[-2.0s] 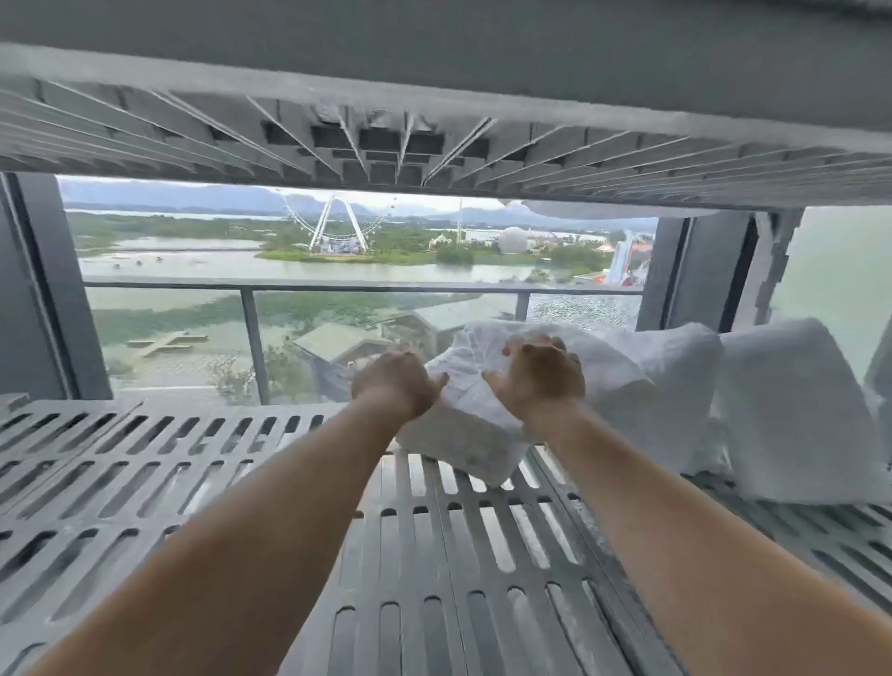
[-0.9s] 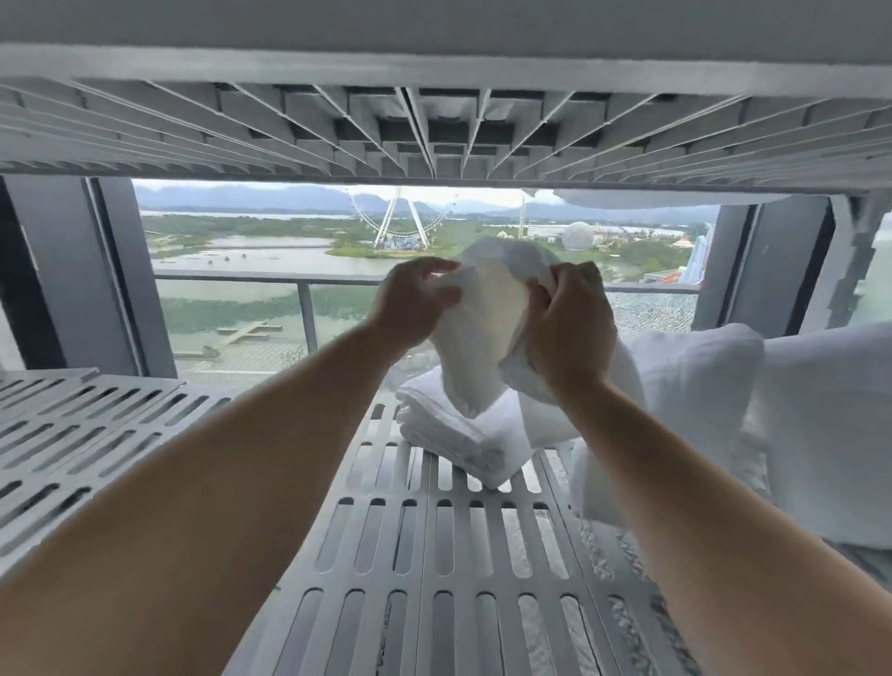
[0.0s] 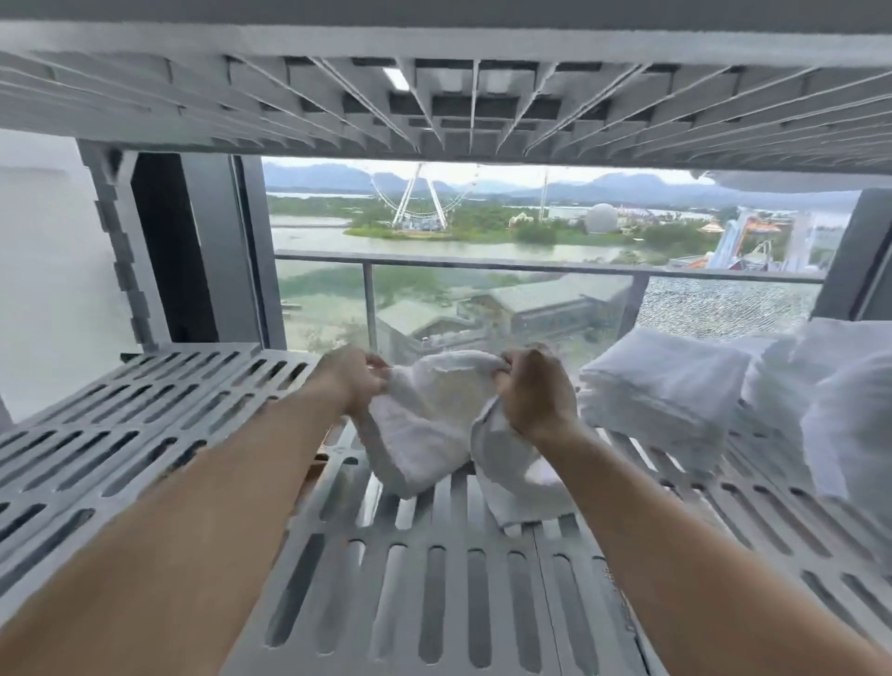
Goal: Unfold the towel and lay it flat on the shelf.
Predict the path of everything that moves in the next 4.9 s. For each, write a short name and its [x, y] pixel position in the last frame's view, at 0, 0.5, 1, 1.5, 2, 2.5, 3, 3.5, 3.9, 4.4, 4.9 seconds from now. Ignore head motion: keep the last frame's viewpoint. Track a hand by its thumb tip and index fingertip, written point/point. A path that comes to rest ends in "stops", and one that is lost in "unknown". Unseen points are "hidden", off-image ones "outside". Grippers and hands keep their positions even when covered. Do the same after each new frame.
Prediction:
white towel with label: [453, 418] [416, 421] [353, 424] [300, 417] stops
white towel: [853, 425] [853, 425] [853, 425] [853, 425] [853, 425] [813, 426] [787, 427] [769, 412] [691, 394] [542, 400] [484, 431]
left hand: [388, 379]/[385, 370] [328, 380]/[348, 372] [251, 392]/[272, 391] [397, 352]/[380, 368] [640, 375]/[613, 381] [891, 385]/[837, 370] outside/[856, 360] [881, 385]/[857, 353] [793, 364]/[770, 330] [580, 375]/[568, 343] [483, 411]/[476, 375]
right hand: [505, 367]/[503, 374] [438, 388]/[438, 381] [361, 393]/[369, 385] [452, 388]/[449, 391] [736, 393]/[727, 383] outside outside outside outside [674, 303]/[657, 288] [552, 351]/[550, 337]

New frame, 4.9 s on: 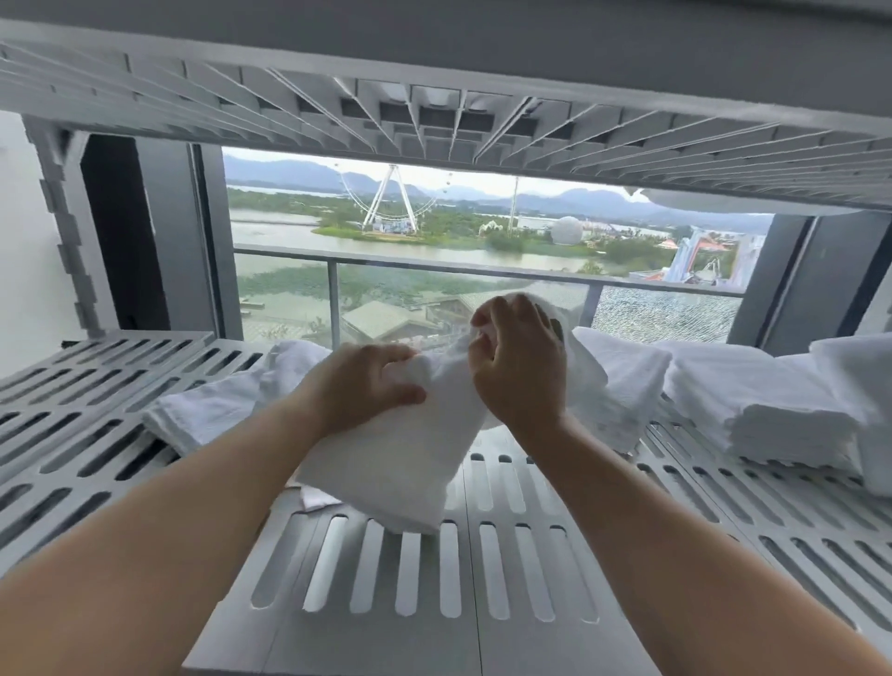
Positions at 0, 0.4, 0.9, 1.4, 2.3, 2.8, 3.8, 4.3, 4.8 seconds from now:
white towel: [432, 418] [408, 444] [435, 472] [458, 493] [468, 471] stops
white towel: [860, 404] [860, 404] [860, 404] [860, 404] [860, 404] [860, 412] [864, 411] [863, 435] [687, 496]
left hand: [423, 393]/[419, 360] [405, 416]/[394, 384] [453, 421]/[446, 412] [467, 380]/[445, 404] [845, 408]/[826, 386] outside/[883, 387] [857, 411]/[877, 383] [792, 441]/[822, 425] [620, 478]/[639, 481]
right hand: [485, 338]/[484, 325] [466, 392]/[465, 388] [506, 388]/[502, 388] [538, 394]/[539, 378] outside outside outside outside [718, 444]/[723, 436]

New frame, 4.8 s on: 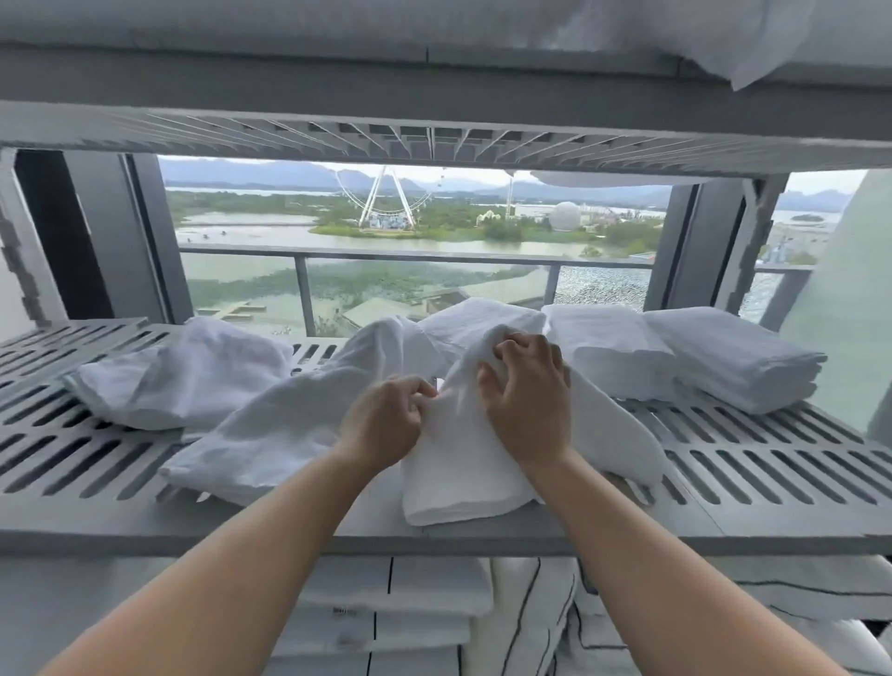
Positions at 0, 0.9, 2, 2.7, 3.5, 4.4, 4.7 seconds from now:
white towel with label: [188, 376] [221, 375] [279, 387] [269, 388] [293, 388] [247, 385] [250, 391]
white towel: [516, 425] [466, 415] stops
left hand: [415, 401]/[437, 404] [240, 389]/[237, 373] [143, 379]/[169, 365] [145, 382]/[163, 370] [147, 379]/[168, 371] [15, 381]/[23, 383] [24, 371]/[62, 347]
right hand: [486, 369]/[499, 365] [287, 330]/[293, 340] [187, 369]/[210, 369] [177, 370]/[210, 366] [189, 386]/[198, 377] [168, 346]/[161, 359] [162, 357]/[144, 361]

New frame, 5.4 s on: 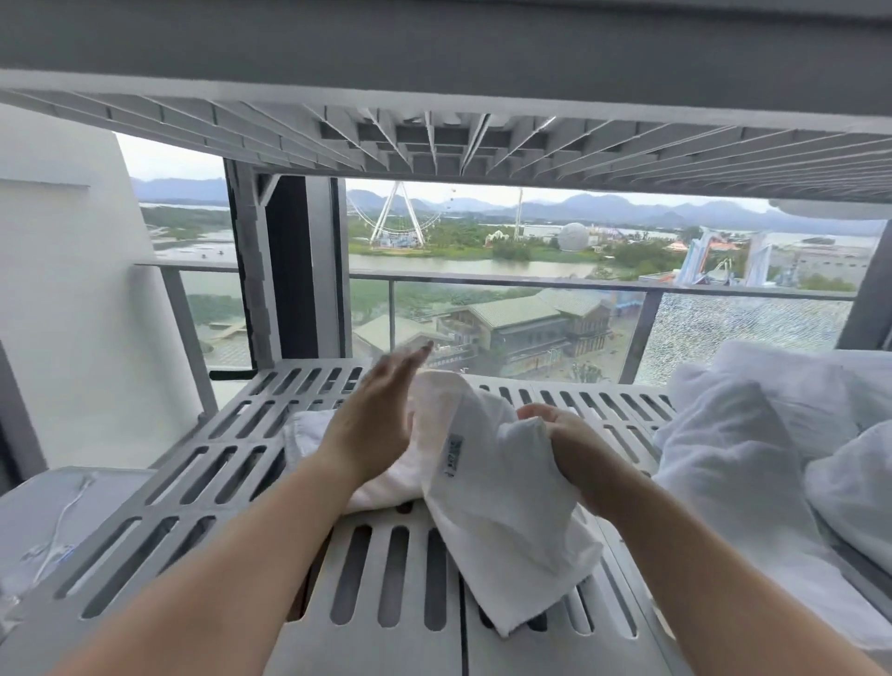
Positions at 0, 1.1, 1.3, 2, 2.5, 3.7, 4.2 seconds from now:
white towel with label: [467, 474] [508, 494] [515, 505] [479, 514] [478, 534] [486, 505] [459, 488]
left hand: [414, 409]/[428, 340] [503, 482]/[492, 484] [551, 476]/[520, 492] [439, 498]/[401, 472] [371, 477]/[384, 489] [481, 426]/[432, 402] [453, 438]/[442, 402]
right hand: [518, 446]/[509, 439] [560, 428]/[548, 431] [556, 425]/[543, 425] [537, 438]/[519, 431] [569, 400]/[551, 409] [512, 422]/[526, 418] [505, 415]/[524, 386]

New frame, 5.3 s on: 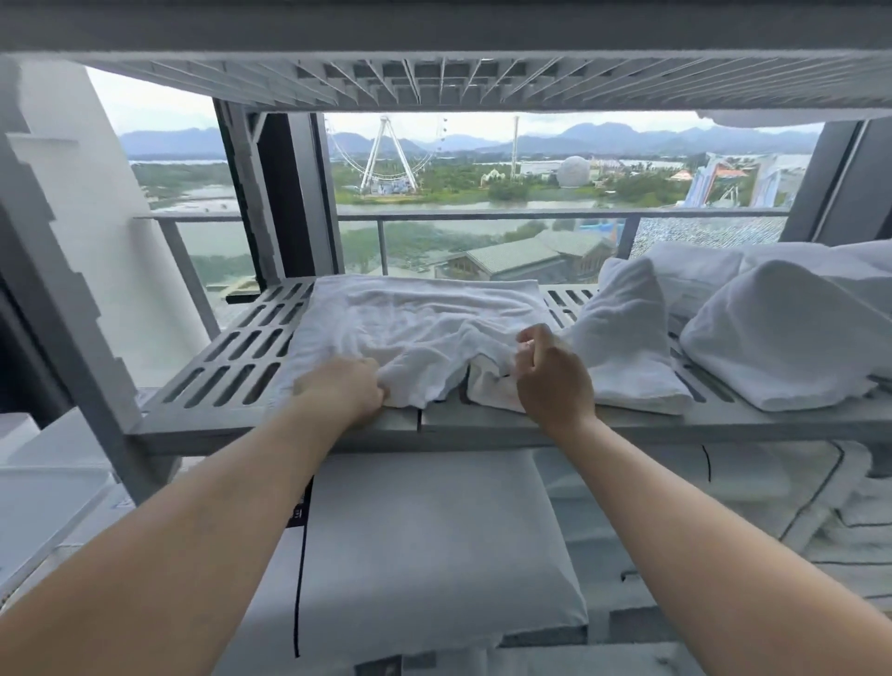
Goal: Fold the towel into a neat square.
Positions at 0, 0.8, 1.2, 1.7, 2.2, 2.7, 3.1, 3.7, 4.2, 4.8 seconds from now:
white towel with label: [411, 342] [408, 347] [386, 354] [378, 362] [376, 385] [372, 383] [375, 385] [381, 390] [416, 392] [372, 393]
left hand: [379, 386]/[368, 374] [298, 372]/[305, 365] [446, 389]/[452, 381] [471, 425]/[445, 426] [541, 424]/[536, 399] [549, 413]/[544, 413] [527, 341]/[533, 348] [547, 410]/[563, 413] [399, 354]/[403, 347] [299, 301]/[285, 312]
right hand: [530, 347]/[523, 340] [490, 388]/[482, 377] [518, 399]/[517, 362] [550, 416]/[540, 366] [581, 408]/[581, 421] [565, 409]/[576, 412] [584, 459]/[581, 451] [580, 430]/[586, 436] [484, 369]/[486, 374] [347, 315]/[356, 305]

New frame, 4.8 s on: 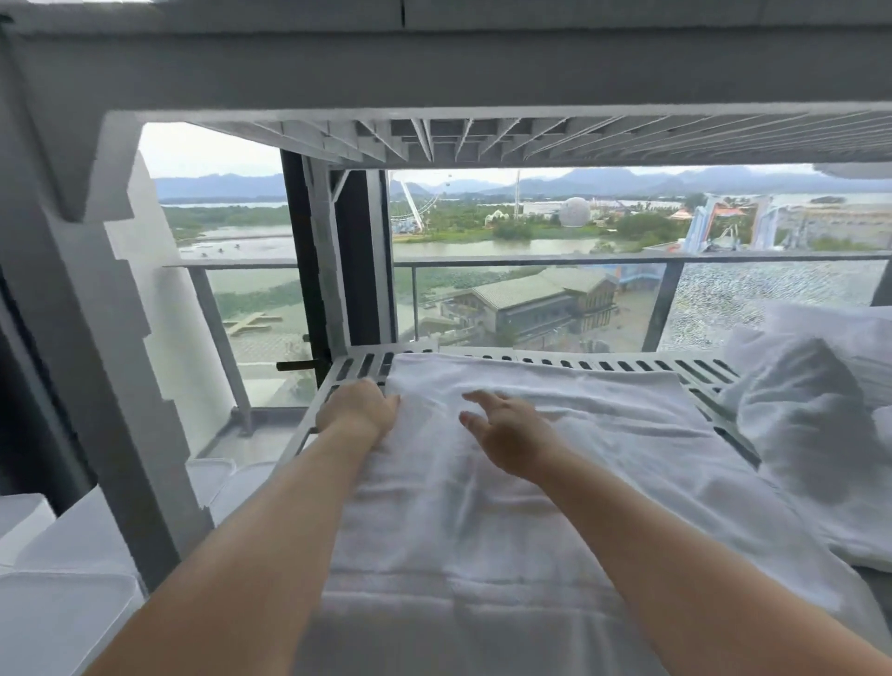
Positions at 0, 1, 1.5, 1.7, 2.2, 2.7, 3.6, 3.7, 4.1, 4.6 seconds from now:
white towel with label: [488, 509] [491, 449] [492, 421] [495, 419] [501, 434] [504, 458] [523, 515] [525, 519] [525, 515] [542, 530]
left hand: [394, 388]/[373, 399] [456, 382]/[441, 368] [469, 363]/[449, 350] [461, 351]/[445, 344] [449, 346]/[445, 351] [413, 335]/[422, 338] [411, 439]/[429, 444] [415, 443]/[431, 449] [432, 466]/[430, 468] [509, 596]/[488, 527]
right hand: [464, 413]/[466, 395] [527, 369]/[530, 358] [559, 358]/[542, 338] [560, 357]/[543, 346] [558, 350]/[554, 352] [580, 342]/[582, 346] [657, 450]/[639, 451] [658, 455]/[637, 456] [658, 466]/[636, 459] [599, 582]/[610, 564]

